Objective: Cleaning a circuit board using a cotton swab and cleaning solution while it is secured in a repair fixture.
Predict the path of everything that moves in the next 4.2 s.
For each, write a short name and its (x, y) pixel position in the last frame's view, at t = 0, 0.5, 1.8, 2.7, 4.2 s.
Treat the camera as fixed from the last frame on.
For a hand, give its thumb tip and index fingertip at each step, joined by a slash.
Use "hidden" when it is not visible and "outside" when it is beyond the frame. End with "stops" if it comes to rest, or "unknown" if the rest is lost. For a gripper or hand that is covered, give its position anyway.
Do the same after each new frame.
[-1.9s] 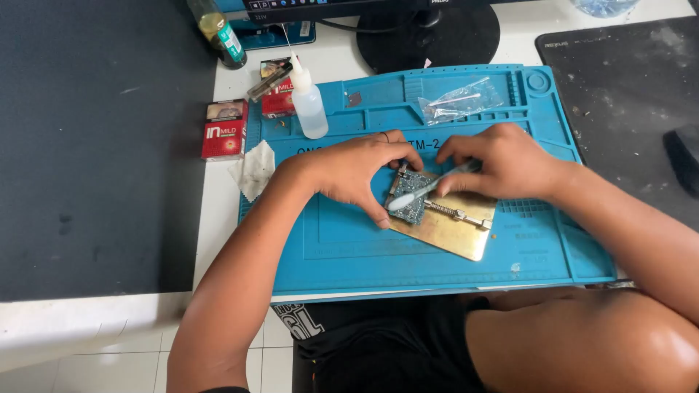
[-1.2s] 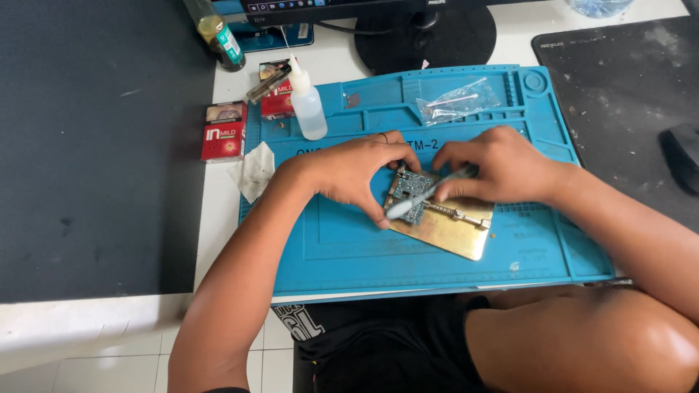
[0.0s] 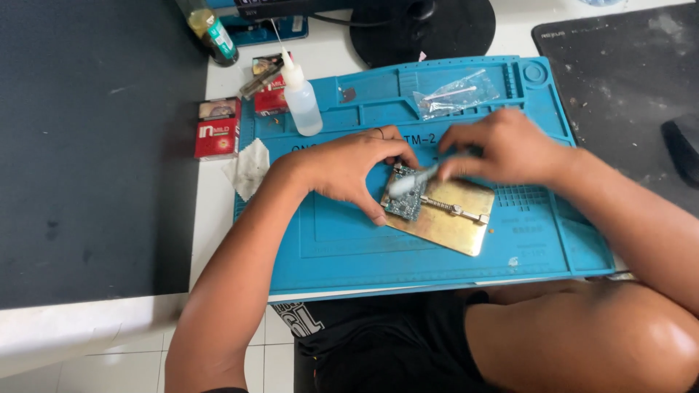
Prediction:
light blue and white toothbrush: (433, 170) (442, 150) (431, 186) (435, 170) (439, 163)
right hand: (440, 180)/(444, 154) (447, 154)/(457, 130) (434, 199)/(439, 172) (440, 174)/(446, 153) (445, 171)/(459, 159)

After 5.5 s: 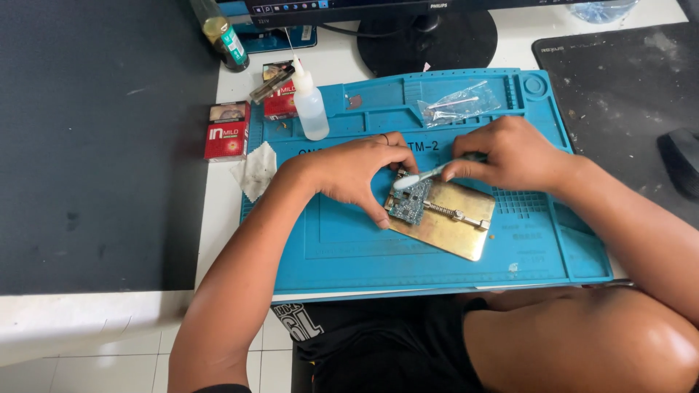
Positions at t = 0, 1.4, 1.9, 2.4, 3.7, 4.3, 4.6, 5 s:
light blue and white toothbrush: (440, 168) (442, 162) (434, 183) (446, 156) (439, 178) (431, 195) (436, 179) (436, 183)
right hand: (443, 174)/(459, 166) (448, 169)/(464, 158) (439, 191)/(454, 178) (453, 165)/(468, 154) (445, 185)/(460, 174) (437, 202)/(445, 187) (442, 190)/(456, 177) (441, 192)/(455, 179)

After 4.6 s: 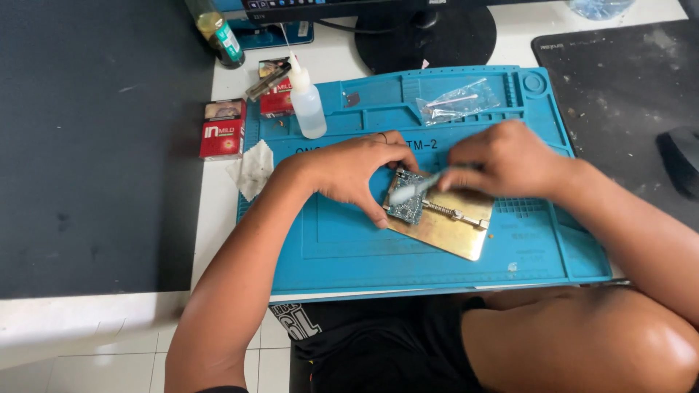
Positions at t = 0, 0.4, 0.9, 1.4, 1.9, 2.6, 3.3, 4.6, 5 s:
right hand: (440, 189)/(454, 176) (440, 191)/(454, 178) (441, 189)/(456, 176) (446, 171)/(463, 162) (443, 170)/(462, 164) (443, 172)/(463, 166) (442, 178)/(461, 171) (443, 171)/(455, 166) (443, 170)/(457, 164)

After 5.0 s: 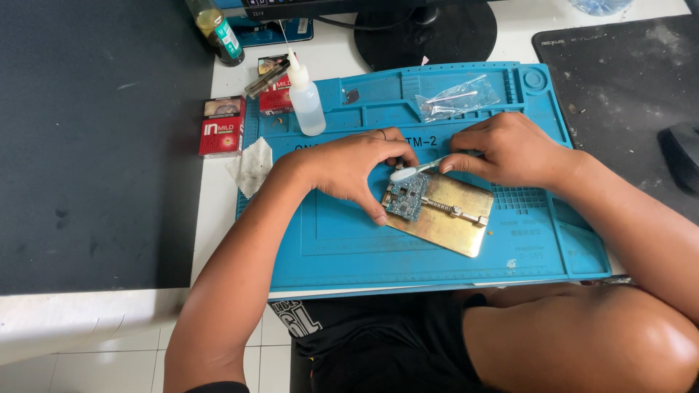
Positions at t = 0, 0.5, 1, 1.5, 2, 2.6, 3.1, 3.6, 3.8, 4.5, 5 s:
light blue and white toothbrush: (437, 163) (438, 158) (433, 172) (440, 165) (436, 181) (446, 155) (435, 185) (442, 165) (442, 163) (450, 154) (440, 164)
right hand: (442, 166)/(457, 159) (445, 164)/(464, 155) (440, 178)/(457, 169) (447, 172)/(462, 161) (440, 190)/(455, 177) (452, 161)/(469, 146) (438, 191)/(452, 175) (447, 170)/(459, 158) (448, 166)/(461, 156) (454, 162)/(468, 151) (444, 172)/(457, 161)

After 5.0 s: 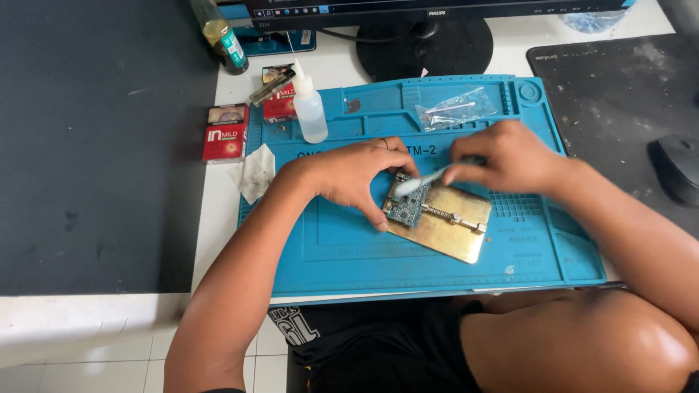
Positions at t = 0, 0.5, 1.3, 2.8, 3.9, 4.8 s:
light blue and white toothbrush: (439, 174) (434, 190) (447, 158) (441, 169) (442, 164) (431, 194)
right hand: (443, 180)/(456, 171) (436, 196)/(452, 185) (452, 167)/(467, 152) (446, 174)/(460, 166) (448, 169)/(464, 158) (435, 203)/(448, 187)

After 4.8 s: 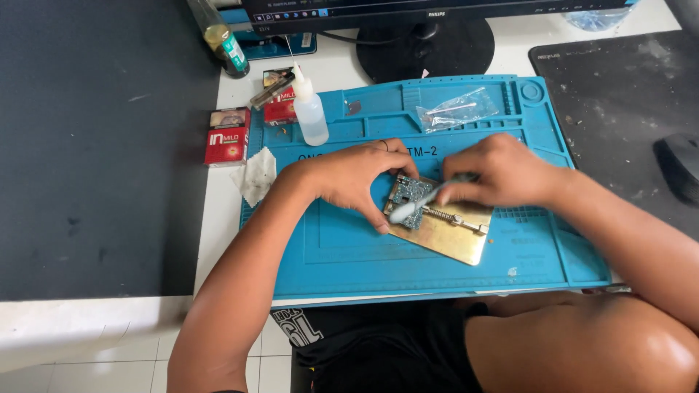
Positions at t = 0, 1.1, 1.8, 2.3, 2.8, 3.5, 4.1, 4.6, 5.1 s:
light blue and white toothbrush: (433, 195) (440, 174) (443, 167) (436, 188) (441, 176) (441, 175) (438, 193) (444, 174) (440, 185)
right hand: (437, 204)/(450, 188) (444, 182)/(459, 171) (447, 175)/(463, 166) (441, 194)/(455, 180) (447, 182)/(458, 171) (446, 183)/(461, 172) (443, 199)/(450, 185) (449, 181)/(463, 168) (446, 191)/(453, 180)

